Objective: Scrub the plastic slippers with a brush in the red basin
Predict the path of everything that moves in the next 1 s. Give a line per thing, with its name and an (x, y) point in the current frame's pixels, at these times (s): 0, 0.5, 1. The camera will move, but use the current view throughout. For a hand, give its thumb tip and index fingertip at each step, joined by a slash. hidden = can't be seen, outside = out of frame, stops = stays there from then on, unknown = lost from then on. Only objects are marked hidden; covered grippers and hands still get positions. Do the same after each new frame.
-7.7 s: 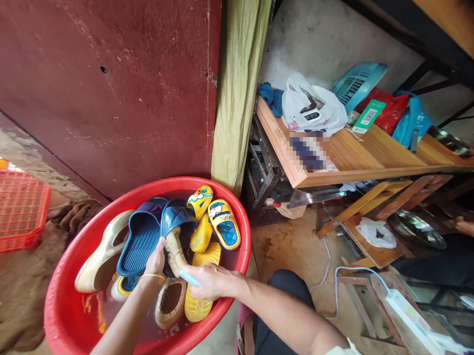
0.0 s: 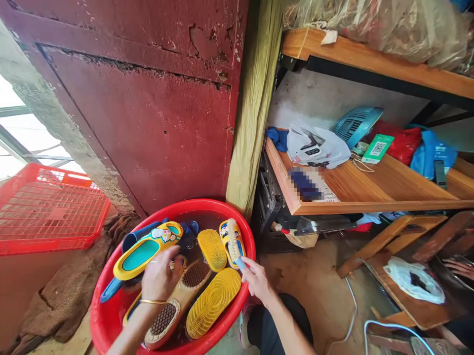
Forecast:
yellow slipper with teal insole: (148, 250) (157, 254) (157, 254)
small yellow dinosaur slipper: (212, 249) (211, 242) (195, 276)
left hand: (183, 259)/(179, 251) (223, 255)/(202, 249) (189, 281)/(192, 269)

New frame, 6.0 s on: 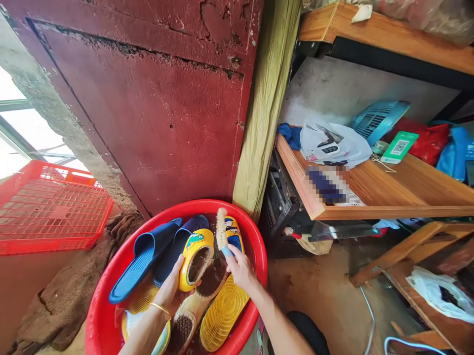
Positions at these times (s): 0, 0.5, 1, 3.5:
scrub brush with blue handle: hidden (212, 230) (216, 229) (225, 225)
small yellow dinosaur slipper: (197, 258) (192, 233) (185, 235) (186, 240)
left hand: (189, 258)/(196, 263) (192, 259)/(177, 239) (182, 250)/(181, 240) unknown

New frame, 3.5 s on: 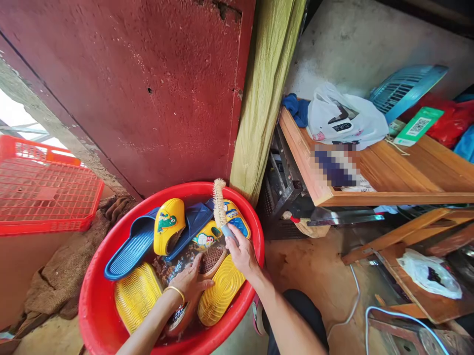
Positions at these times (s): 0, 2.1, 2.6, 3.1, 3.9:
scrub brush with blue handle: (221, 209) (185, 230) (202, 227) (196, 254) (224, 220)
beige slipper with brown sole: hidden hidden (150, 244) (179, 251) (157, 230)
right hand: (229, 238)/(226, 226) (214, 260)/(209, 242) (219, 264)/(210, 247) (204, 265)/(195, 250) (237, 250)/(232, 236)

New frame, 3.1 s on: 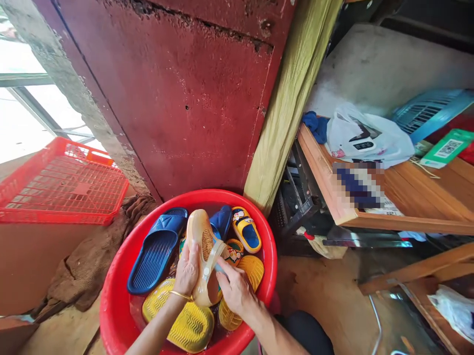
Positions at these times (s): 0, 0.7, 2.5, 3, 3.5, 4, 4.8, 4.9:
scrub brush with blue handle: (213, 261) (241, 229) (209, 245) (184, 264) (180, 263) (254, 216) stops
yellow slipper with teal insole: (232, 252) (232, 252) (224, 258) (218, 252) (215, 245) (214, 239) (212, 225) (212, 225)
beige slipper with brown sole: (201, 256) (181, 233) (221, 246) stops
left hand: (195, 243)/(197, 234) (169, 225)/(170, 223) (218, 274)/(217, 270) (195, 248)/(206, 252) (201, 260)/(200, 261) unknown
right hand: (219, 274)/(212, 257) (253, 262)/(247, 247) (235, 278)/(229, 258) (225, 285)/(218, 266) (226, 284)/(218, 264) (261, 248)/(259, 234) stops

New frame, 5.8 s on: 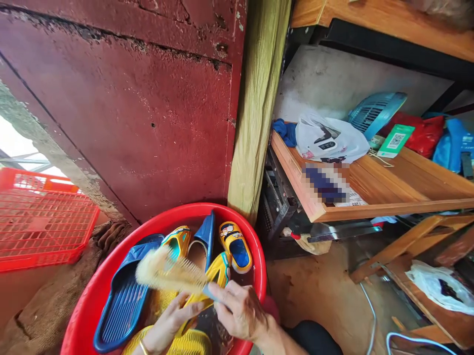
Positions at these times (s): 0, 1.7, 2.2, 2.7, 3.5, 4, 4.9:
scrub brush with blue handle: (176, 273) (175, 293) (245, 229) (229, 233) (222, 235) (230, 234) (226, 240)
yellow slipper with teal insole: (209, 284) hidden (164, 246) (154, 252) stops
large yellow slipper with blue insole: (178, 344) (178, 344) (178, 344) (182, 343) (180, 276) (197, 270) (181, 275)
right hand: (219, 301)/(209, 281) (198, 331)/(190, 309) (249, 251)/(246, 243) (234, 256)/(233, 248) (229, 258)/(228, 251) (236, 262)/(235, 253) (231, 273)/(232, 259)

